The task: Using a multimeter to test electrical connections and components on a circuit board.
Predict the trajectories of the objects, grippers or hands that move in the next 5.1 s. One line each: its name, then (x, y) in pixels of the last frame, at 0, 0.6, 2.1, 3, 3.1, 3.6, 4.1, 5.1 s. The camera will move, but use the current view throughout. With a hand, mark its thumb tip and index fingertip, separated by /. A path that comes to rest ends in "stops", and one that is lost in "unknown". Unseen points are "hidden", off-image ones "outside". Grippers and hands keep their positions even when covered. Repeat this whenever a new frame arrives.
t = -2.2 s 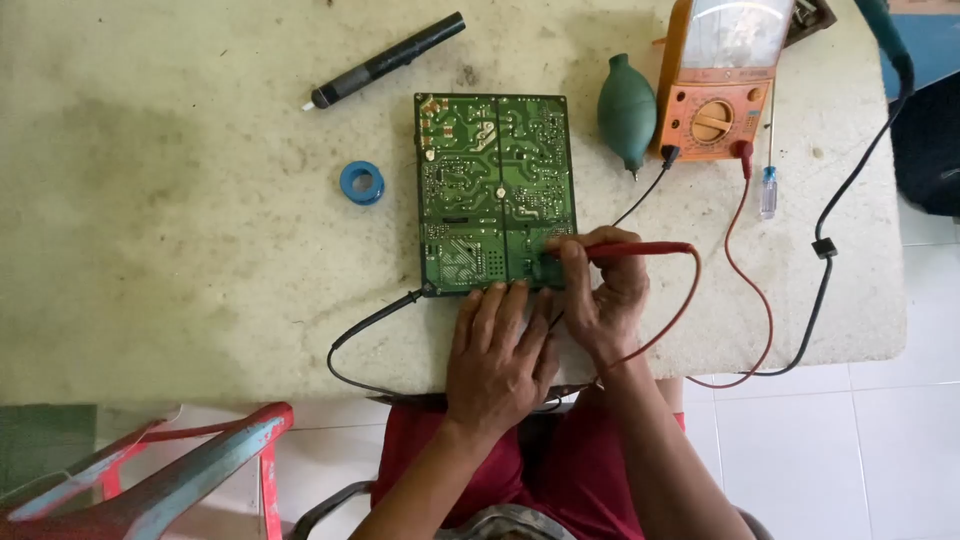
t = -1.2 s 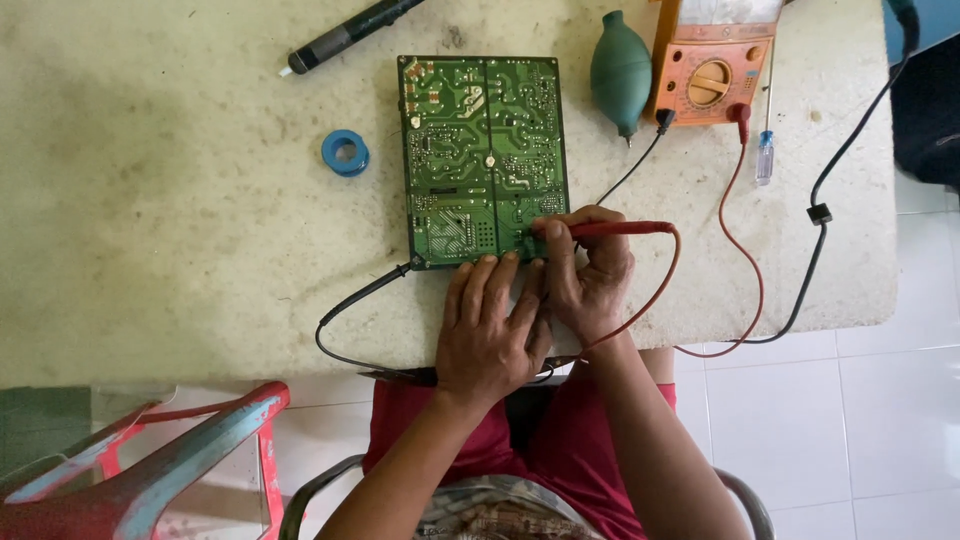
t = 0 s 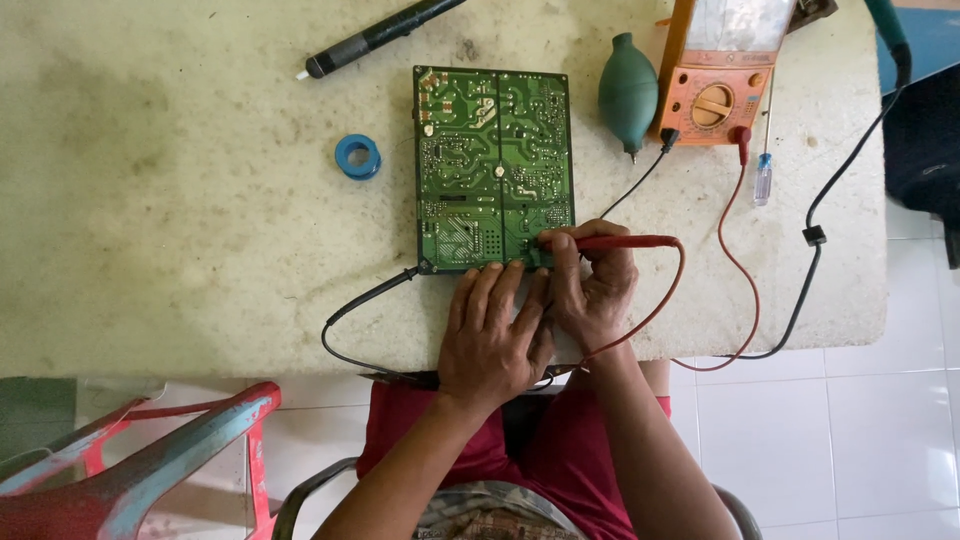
red multimeter probe: (606, 241) (605, 244) (604, 244) (603, 248) (603, 248) (602, 246) (607, 209) (595, 208)
left hand: (547, 318)/(549, 273) (543, 319)/(549, 273) (547, 317)/(548, 274) (543, 317)/(535, 275) stops
right hand: (555, 235)/(568, 233) (558, 237)/(568, 233) (556, 238)/(568, 236) (551, 245)/(563, 242) (552, 244)/(563, 241) (554, 241)/(562, 240) (563, 194)/(570, 195) (554, 194)/(562, 194)

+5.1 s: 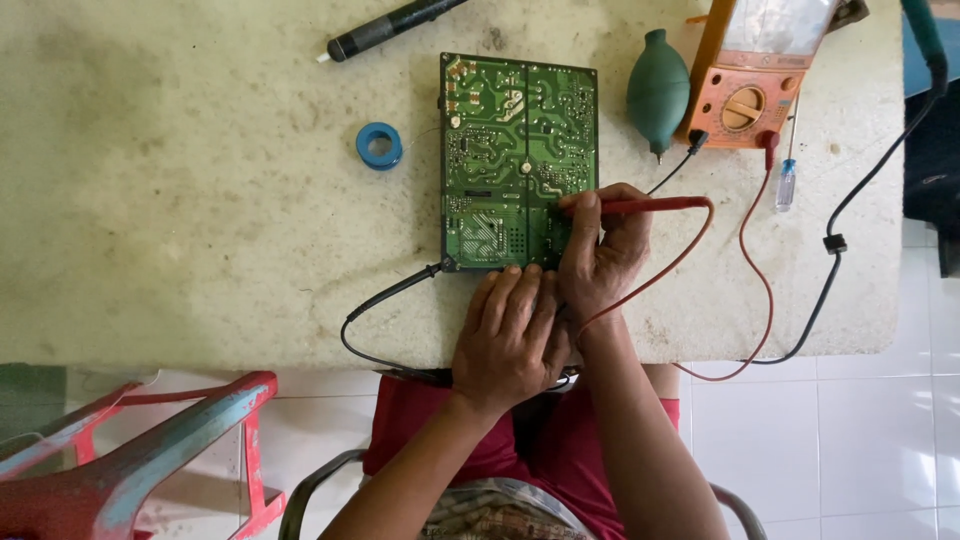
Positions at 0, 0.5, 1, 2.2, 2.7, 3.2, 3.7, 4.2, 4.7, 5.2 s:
red multimeter probe: (630, 207) (628, 207) (623, 210) (618, 207) (622, 211) (611, 211) (610, 211) (607, 213) (623, 188) (609, 183)
left hand: (564, 321)/(557, 275) (523, 326)/(521, 280) stops
right hand: (588, 192)/(595, 192) (583, 192)/(591, 192) (573, 191)/(586, 189) (572, 193)/(579, 192) (574, 195)/(580, 192) (567, 217)/(570, 209) (565, 220)/(566, 211) (565, 218)/(566, 209) (570, 178)/(573, 174) (561, 178)/(567, 177)

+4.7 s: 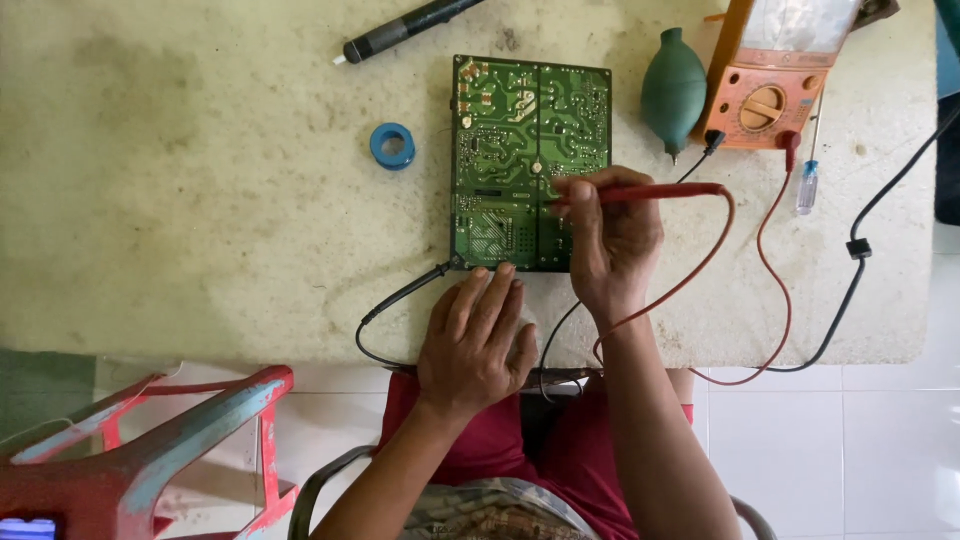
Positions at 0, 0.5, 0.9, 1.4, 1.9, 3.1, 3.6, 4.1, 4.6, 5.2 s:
red multimeter probe: (631, 193) (618, 189) (616, 190) (615, 188) (613, 195) (604, 196) (607, 194) (607, 198) (596, 197) (597, 197)
right hand: (578, 183)/(581, 179) (569, 182)/(576, 182) (572, 183)/(577, 182) (567, 184)/(572, 183) (561, 188)/(568, 184) (556, 186)/(565, 187) (557, 189)/(565, 186) (558, 191)/(564, 189) (543, 190)/(552, 190) (545, 191)/(551, 193)

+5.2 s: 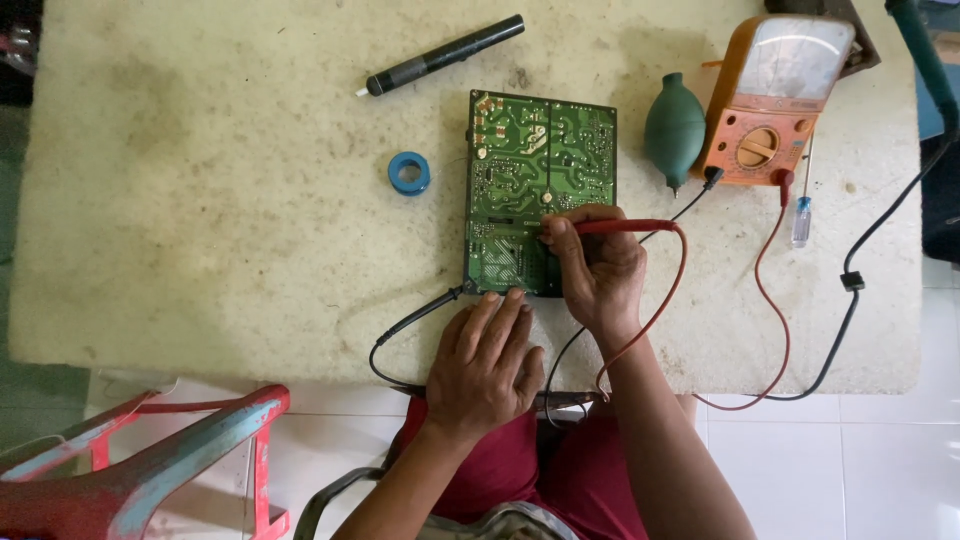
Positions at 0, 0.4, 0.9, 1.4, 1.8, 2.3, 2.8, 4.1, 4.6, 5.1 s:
red multimeter probe: (605, 226) (604, 226) (601, 227) (602, 230) (602, 230) (602, 230) (594, 244) (596, 243) (596, 244) (589, 247)
left hand: (543, 349)/(532, 308) (542, 349)/(530, 310) (539, 351)/(529, 309) (536, 353)/(528, 310) (537, 353)/(526, 312) (537, 353)/(526, 312) (539, 354)/(528, 310) (544, 348)/(533, 308) (515, 535)/(503, 497) (459, 532)/(450, 502)
right hand: (555, 220)/(560, 221) (553, 220)/(558, 222) (553, 222)/(560, 222) (553, 226)/(559, 223) (553, 226)/(557, 225) (552, 227)/(561, 224) (561, 235)/(565, 225) (549, 239)/(564, 233) stops

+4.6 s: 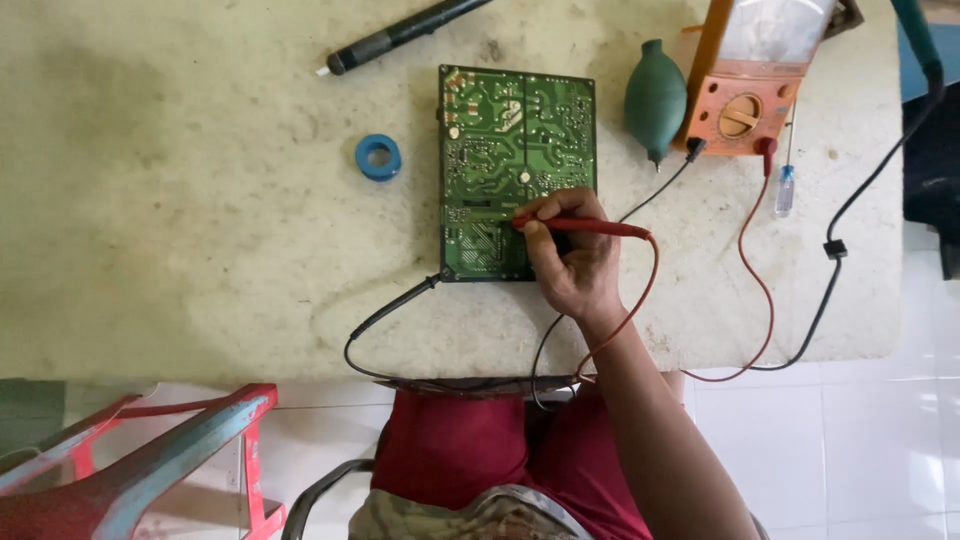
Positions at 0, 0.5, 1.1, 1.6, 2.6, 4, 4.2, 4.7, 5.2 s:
red multimeter probe: (578, 225) (570, 228) (580, 223) (578, 229) (574, 229) (571, 229) (570, 229) (563, 234) (561, 236)
left hand: (508, 520)/(495, 484) (448, 526)/(437, 496) (518, 317)/(515, 302) (520, 315)/(516, 295) (519, 316)/(516, 297) (516, 315)/(515, 298) (517, 316)/(514, 298) stops
right hand: (528, 223)/(542, 218) (522, 224)/(536, 218) (531, 221)/(546, 215) (526, 224)/(541, 216) (522, 225)/(536, 217) (520, 224)/(536, 219) (522, 225)/(535, 220) (518, 233)/(531, 226) (510, 231)/(523, 225)

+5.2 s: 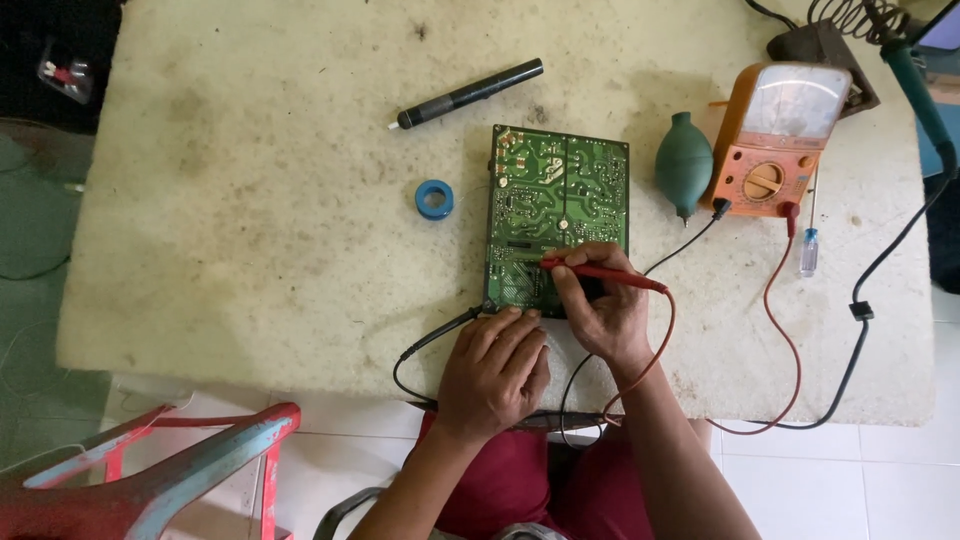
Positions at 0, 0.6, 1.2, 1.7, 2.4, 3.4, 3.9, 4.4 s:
left hand: (550, 348)/(547, 332) (552, 346)/(550, 329) (540, 335)/(530, 302) stops

